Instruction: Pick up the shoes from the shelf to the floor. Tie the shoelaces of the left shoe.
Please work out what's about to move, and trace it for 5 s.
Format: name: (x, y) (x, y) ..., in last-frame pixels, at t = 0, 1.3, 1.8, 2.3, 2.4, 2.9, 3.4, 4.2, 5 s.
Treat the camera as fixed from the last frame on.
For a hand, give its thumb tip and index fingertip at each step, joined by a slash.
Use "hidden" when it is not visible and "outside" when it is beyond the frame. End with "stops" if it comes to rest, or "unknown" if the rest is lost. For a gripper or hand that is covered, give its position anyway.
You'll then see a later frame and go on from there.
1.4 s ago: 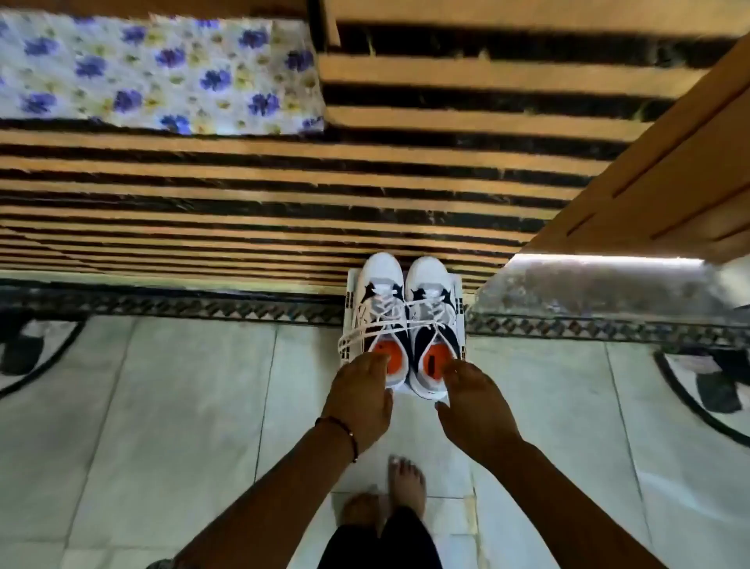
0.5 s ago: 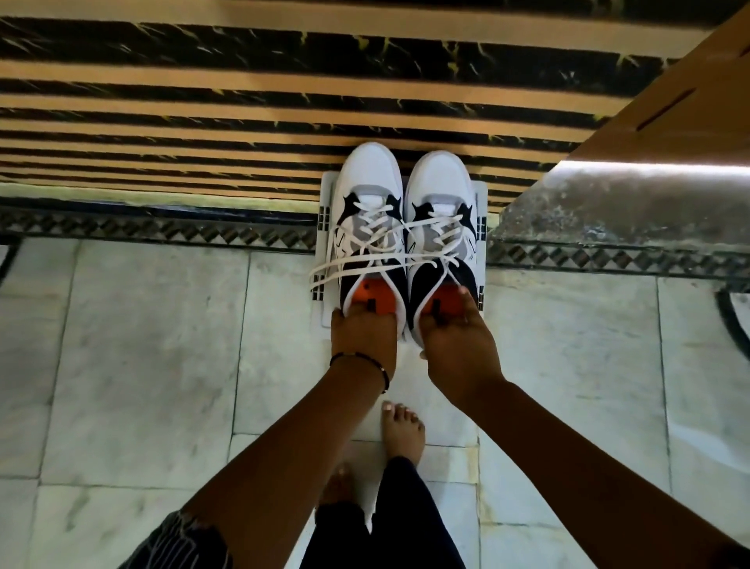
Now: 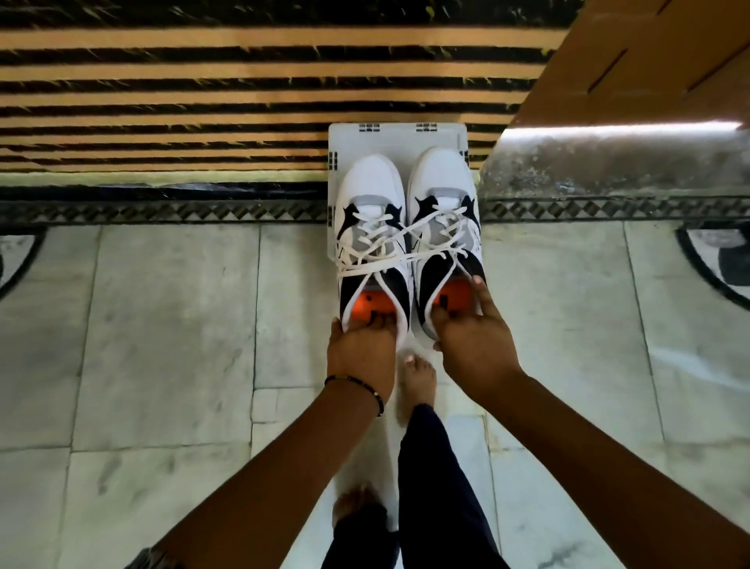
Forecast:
white and black sneaker with laces: (371, 250) (374, 365) (376, 384) (375, 377) (375, 375) (376, 374) (375, 381) stops
white and black sneaker with laces: (445, 243) (411, 371) (409, 391) stops
left hand: (381, 344)/(383, 321) (379, 414)/(377, 391) (391, 415)/(387, 404) (374, 384)/(369, 365) (373, 377)/(371, 360) (373, 360)/(379, 344) (367, 348)/(375, 356) (383, 362)/(393, 351) (376, 369)/(364, 379)
right hand: (449, 343)/(437, 300) (406, 415)/(400, 394) (400, 410)/(398, 400) (420, 348)/(425, 349) (404, 353)/(411, 353) (379, 369)/(386, 373) (376, 349)/(380, 348) (365, 386)/(365, 388) (377, 364)/(374, 369)

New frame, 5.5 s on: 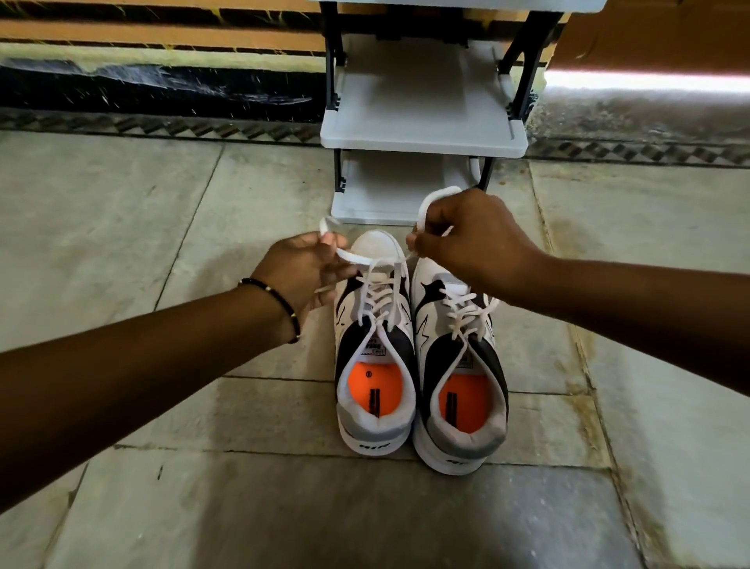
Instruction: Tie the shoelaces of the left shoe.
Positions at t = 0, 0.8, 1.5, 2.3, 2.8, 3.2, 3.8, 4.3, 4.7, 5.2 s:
left hand: (336, 235)/(351, 246) (360, 314)/(369, 306) (322, 306)/(332, 307) (328, 314)/(334, 332) (341, 285)/(355, 285) (350, 297)/(382, 280) (368, 318)/(360, 295) (370, 305)/(368, 303) (356, 288)/(359, 296) (361, 300)/(369, 286)
right hand: (406, 230)/(421, 250) (392, 319)/(392, 311) (419, 314)/(430, 331) (419, 325)/(420, 338) (369, 267)/(363, 288) (378, 294)/(357, 283) (370, 297)/(376, 282) (383, 324)/(362, 311) (397, 282)/(385, 288) (376, 296)/(373, 304)

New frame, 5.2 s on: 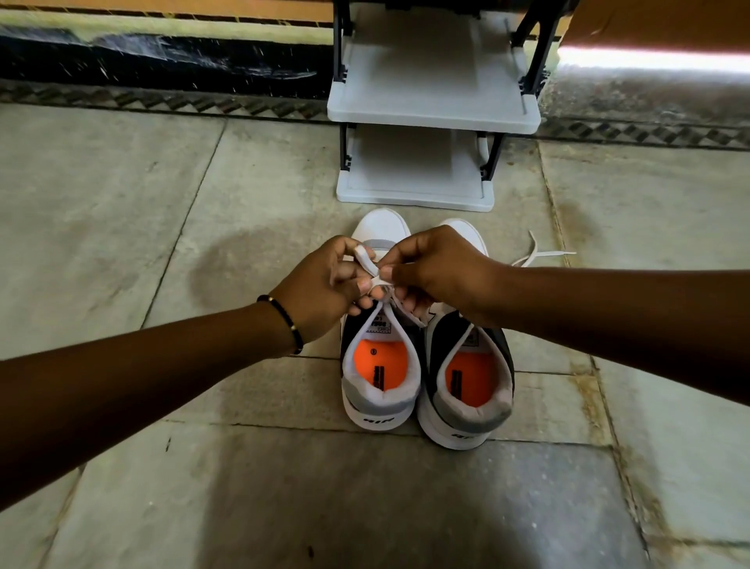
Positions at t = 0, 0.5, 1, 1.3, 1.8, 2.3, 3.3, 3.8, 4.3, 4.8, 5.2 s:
left hand: (369, 276)/(378, 261) (381, 280)/(389, 277) (388, 286)/(383, 234) (384, 277)/(395, 250) (373, 277)/(390, 267) (374, 269)/(371, 275) (375, 266)/(375, 282) (350, 276)/(338, 293) (334, 262)/(312, 284) (339, 261)/(326, 275) (329, 262)/(316, 287)
right hand: (384, 272)/(381, 279) (389, 282)/(383, 289) (378, 282)/(382, 281) (376, 272)/(393, 266) (377, 276)/(387, 269) (385, 272)/(386, 260) (413, 292)/(399, 288) (423, 304)/(416, 302) (415, 314)/(409, 309) (422, 317)/(425, 320) (453, 302)/(460, 307)

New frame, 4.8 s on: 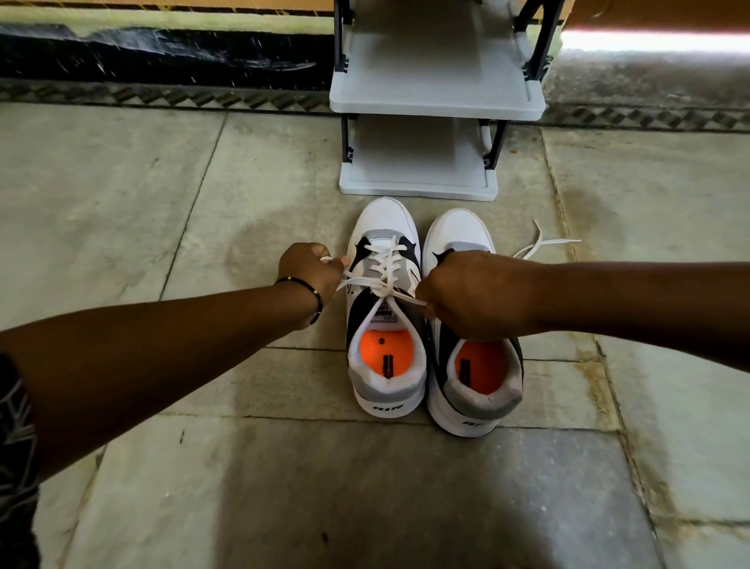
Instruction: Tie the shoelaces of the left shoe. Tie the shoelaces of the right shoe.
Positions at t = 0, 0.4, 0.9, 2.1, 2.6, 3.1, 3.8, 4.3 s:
white and black sneaker with laces: (471, 324) (471, 324) (476, 323) (481, 326) stops
left hand: (346, 253)/(333, 268) (336, 255)/(323, 279) (453, 258)/(438, 263) (460, 238)/(472, 232) (490, 268)/(483, 276) (494, 324)/(501, 303) (497, 293)/(485, 313) (499, 306)/(468, 302)
right hand: (430, 307)/(433, 310) (461, 291)/(468, 297) (495, 313)/(519, 328) (470, 269)/(467, 296) (479, 251)/(481, 285) (483, 259)/(485, 283) (487, 257)/(506, 294) (486, 257)/(504, 293)

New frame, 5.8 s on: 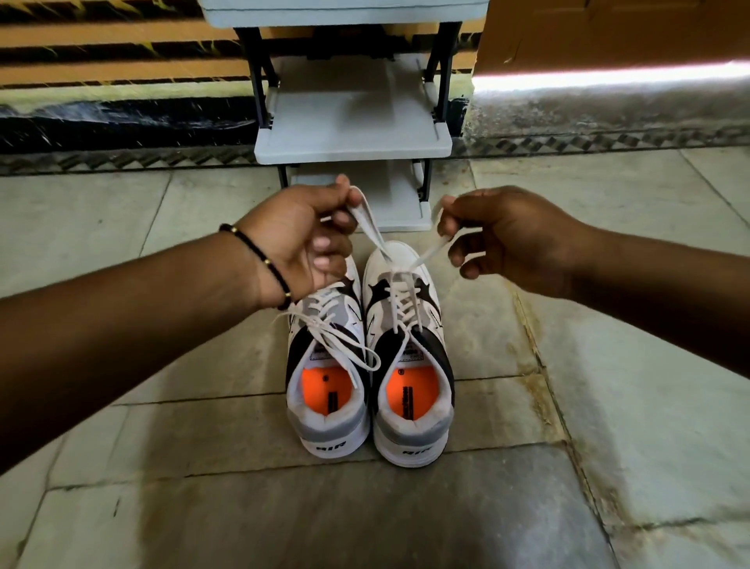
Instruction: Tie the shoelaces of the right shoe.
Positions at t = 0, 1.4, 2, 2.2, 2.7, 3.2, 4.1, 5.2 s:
left hand: (353, 184)/(357, 202) (381, 298)/(400, 263) (354, 286)/(387, 291) (312, 293)/(344, 291) (396, 335)/(402, 308) (380, 315)/(389, 316) (353, 292)/(373, 298) (405, 306)/(439, 289)
right hand: (439, 201)/(445, 229) (403, 296)/(391, 278) (451, 286)/(439, 291) (494, 299)/(479, 303) (432, 347)/(422, 320) (432, 341)/(428, 334) (462, 330)/(453, 333) (425, 300)/(401, 289)

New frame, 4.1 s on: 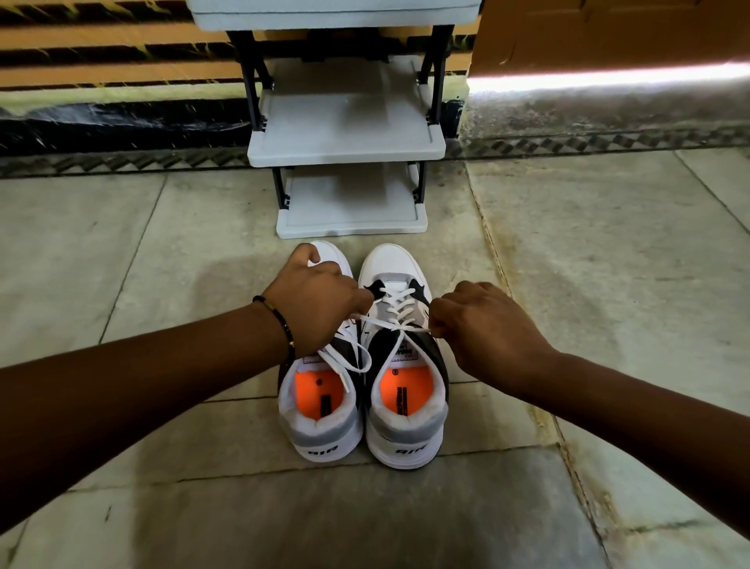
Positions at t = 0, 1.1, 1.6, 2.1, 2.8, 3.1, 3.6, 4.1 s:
left hand: (345, 297)/(366, 302) (398, 310)/(431, 294) (409, 313)/(411, 295) (417, 313)/(416, 308) (412, 316)/(414, 297) (407, 303)/(407, 302) (416, 334)/(410, 302) (399, 312)/(415, 305)
right hand: (456, 334)/(446, 338) (419, 304)/(394, 293) (419, 300)/(423, 285) (418, 322)/(403, 311) (420, 311)/(415, 311) (418, 309)/(411, 312) (415, 326)/(414, 316) (407, 327)/(421, 328)

